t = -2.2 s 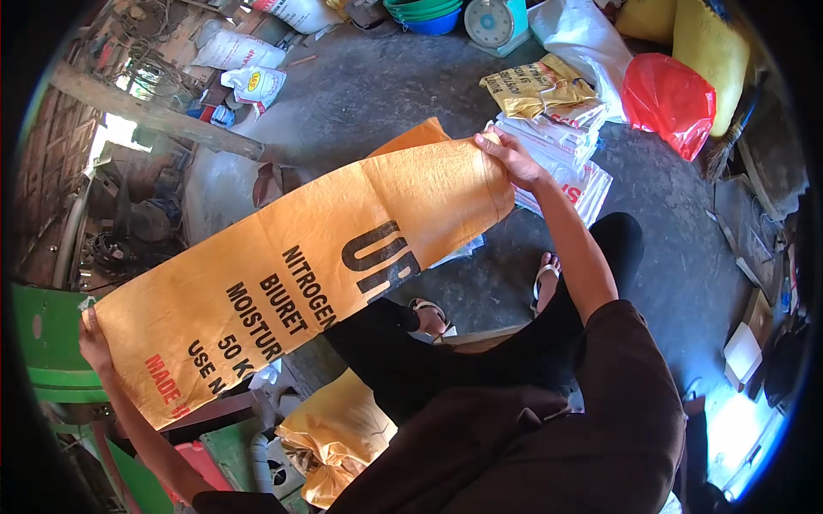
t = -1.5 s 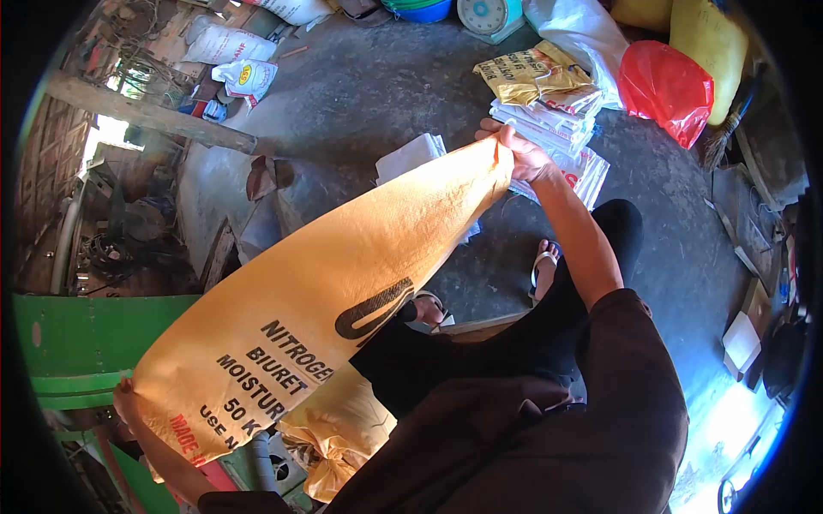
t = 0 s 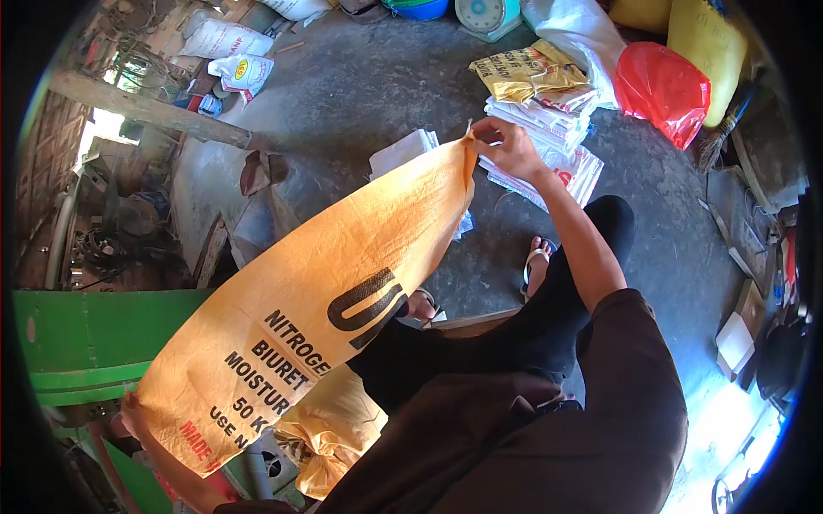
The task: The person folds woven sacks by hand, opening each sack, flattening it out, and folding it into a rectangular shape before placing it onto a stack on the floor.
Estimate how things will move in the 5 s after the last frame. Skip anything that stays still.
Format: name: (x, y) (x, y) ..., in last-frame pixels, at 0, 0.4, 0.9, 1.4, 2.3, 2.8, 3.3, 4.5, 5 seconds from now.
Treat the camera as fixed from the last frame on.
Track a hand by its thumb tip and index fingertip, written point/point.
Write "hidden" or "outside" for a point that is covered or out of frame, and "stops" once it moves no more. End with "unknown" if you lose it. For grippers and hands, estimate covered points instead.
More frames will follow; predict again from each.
orange woven sack with printed text: (315, 293) (314, 293) (320, 292) (322, 289) (322, 294) (322, 296) (329, 342) (354, 342) (353, 364)
left hand: (131, 391)/(124, 396) (132, 391)/(124, 396) (136, 394)/(129, 400) (132, 396)/(130, 401) (131, 420)/(132, 422) (131, 434)/(135, 437) (148, 470)/(149, 467) (115, 409)/(115, 420) (103, 431)/(113, 446)
right hand: (472, 144)/(473, 127) (471, 139)/(468, 128) (484, 127)/(474, 133) (488, 121)/(473, 126) (497, 141)/(490, 149) (516, 191)/(498, 172) (372, 204)/(381, 208) (464, 240)/(455, 233) (506, 392)/(467, 320)

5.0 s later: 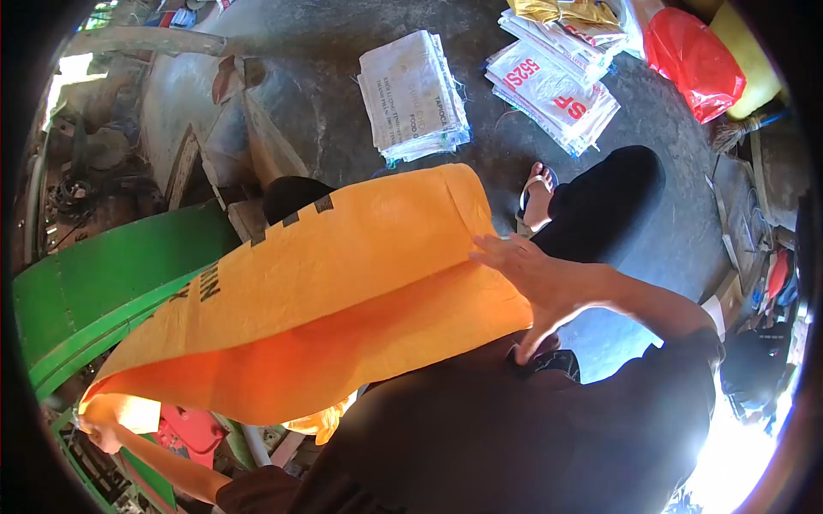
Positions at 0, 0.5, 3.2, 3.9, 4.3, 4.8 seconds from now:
orange woven sack with printed text: (328, 296) (275, 312) hidden (196, 144) (306, 54) (425, 89)
left hand: (80, 412)/(93, 423) (77, 412)/(73, 402) unknown
right hand: (517, 348)/(478, 253) (443, 205)/(442, 176) unknown

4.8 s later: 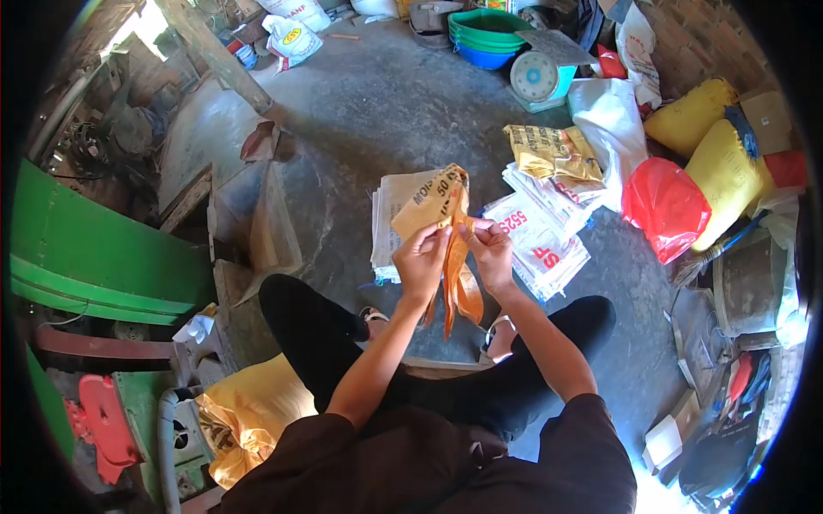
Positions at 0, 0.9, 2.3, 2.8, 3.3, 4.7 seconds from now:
orange woven sack with printed text: (444, 225) (460, 227) (562, 233) (527, 218) (482, 212) (472, 265)
left hand: (445, 231)/(439, 224) (470, 231)/(468, 220) (419, 276)/(421, 264) (387, 269)/(372, 273) (340, 224)/(338, 215) (377, 243)/(417, 257)
right hand: (464, 229)/(466, 224) (471, 230)/(475, 219) (687, 102)/(680, 90) (675, 105)/(671, 97) (644, 135)/(641, 131) (535, 196)/(532, 200)

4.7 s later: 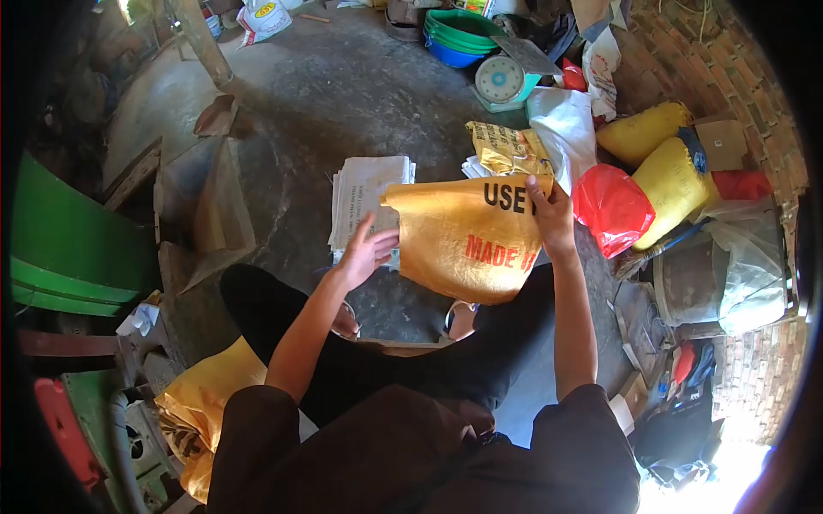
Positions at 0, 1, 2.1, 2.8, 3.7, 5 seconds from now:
orange woven sack with printed text: (465, 238) (436, 225) (465, 227) (463, 246) (424, 235) (469, 216)
left hand: (369, 215)/(401, 233) (370, 202)/(351, 174) (374, 204)/(390, 210) (381, 208)/(400, 211) (368, 200)/(368, 185) (448, 240)/(473, 231)
right hand: (532, 178)/(525, 182) (501, 212)/(501, 193) (536, 195)/(549, 189) (535, 199)/(544, 192) (511, 231)/(513, 219) (512, 199)/(513, 205)

